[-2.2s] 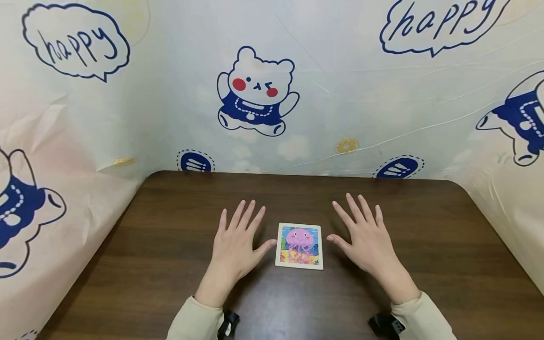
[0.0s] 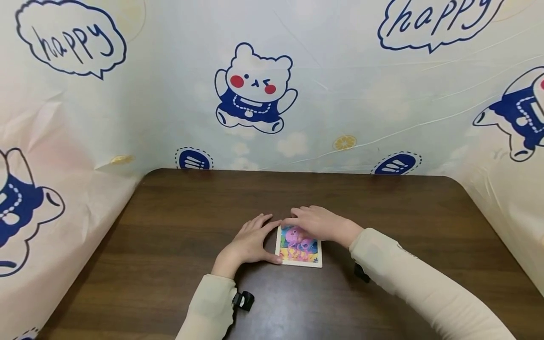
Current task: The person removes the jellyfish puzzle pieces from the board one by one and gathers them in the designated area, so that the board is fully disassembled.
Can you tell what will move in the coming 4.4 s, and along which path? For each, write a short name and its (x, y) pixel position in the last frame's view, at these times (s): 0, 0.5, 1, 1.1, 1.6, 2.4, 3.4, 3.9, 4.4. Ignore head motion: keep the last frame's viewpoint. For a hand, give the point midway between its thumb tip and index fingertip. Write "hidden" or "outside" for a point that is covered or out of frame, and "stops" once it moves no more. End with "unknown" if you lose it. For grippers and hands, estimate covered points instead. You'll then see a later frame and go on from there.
blue and pink corner puzzle piece: (287, 232) (287, 232) (287, 232) (287, 232) (287, 231) (288, 229) (288, 228) (291, 225) (302, 219)
right hand: (281, 233) (280, 231) (281, 234) (281, 234) (280, 229) (276, 232) (278, 228) (280, 223) (293, 217)

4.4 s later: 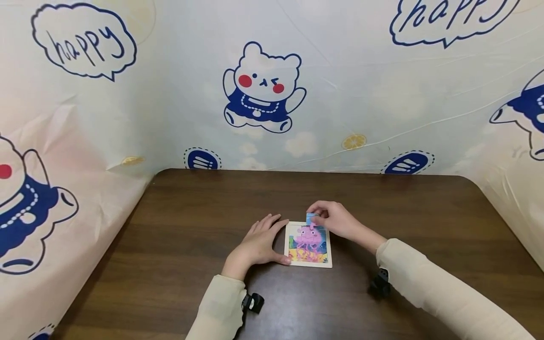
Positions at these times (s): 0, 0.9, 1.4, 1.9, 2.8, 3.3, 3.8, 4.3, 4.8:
blue and pink corner puzzle piece: (311, 219) (337, 203) stops
right hand: (302, 217) (330, 199) (331, 197) (330, 196) (298, 228) stops

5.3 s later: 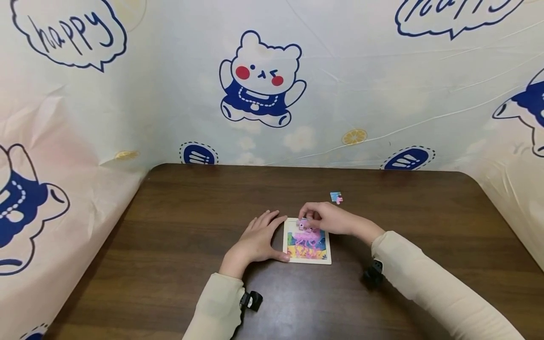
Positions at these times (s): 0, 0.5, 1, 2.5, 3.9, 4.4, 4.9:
pink jellyfish face puzzle piece: (305, 224) (318, 219) (345, 201) (350, 197) stops
right hand: (294, 222) (308, 214) (339, 199) (343, 194) (310, 225) (307, 233) (307, 233)

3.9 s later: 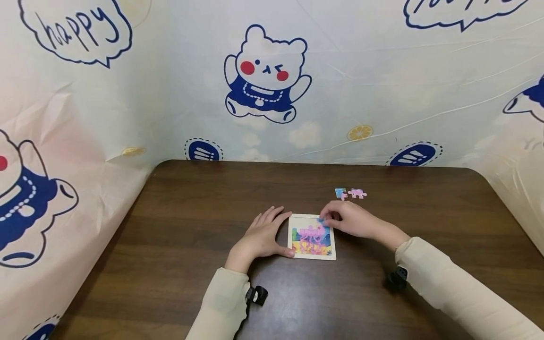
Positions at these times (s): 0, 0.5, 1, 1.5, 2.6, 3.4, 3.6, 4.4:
blue and pink corner puzzle piece: (324, 224) (324, 224) (324, 223) (323, 221) (361, 211) (376, 197) stops
right hand: (315, 222) (312, 230) (312, 229) (309, 224) (350, 205) (367, 193) (366, 191) (363, 189)

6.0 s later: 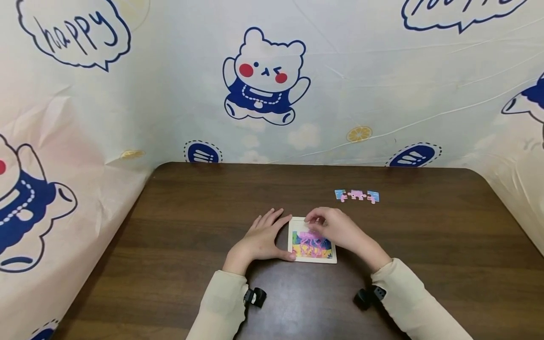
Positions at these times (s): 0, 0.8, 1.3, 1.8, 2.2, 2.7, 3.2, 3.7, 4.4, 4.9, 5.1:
green and pink puzzle piece: (299, 238) (299, 238) (299, 237) (299, 237) (299, 236) (299, 237) (299, 236) (300, 234) (304, 231) (317, 216) (324, 211)
right hand: (300, 225) (291, 236) (290, 237) (291, 236) (291, 237) (291, 237) (291, 236) (293, 234) (294, 230) (309, 218) (318, 212)

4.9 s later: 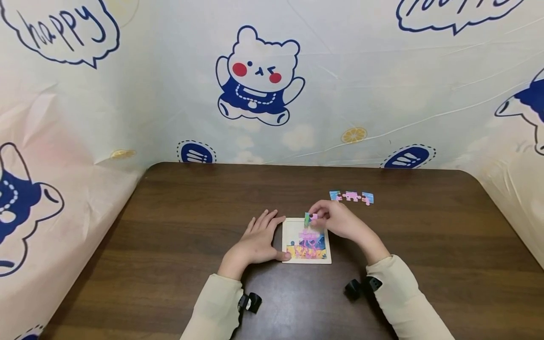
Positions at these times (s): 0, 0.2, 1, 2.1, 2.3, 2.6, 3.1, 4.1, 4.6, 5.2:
green and pink puzzle piece: (311, 218) (318, 213) (337, 205) stops
right hand: (304, 220) (312, 213) (333, 204) (327, 204) (319, 207) (306, 219) (296, 233) (297, 238) (299, 234) (304, 231)

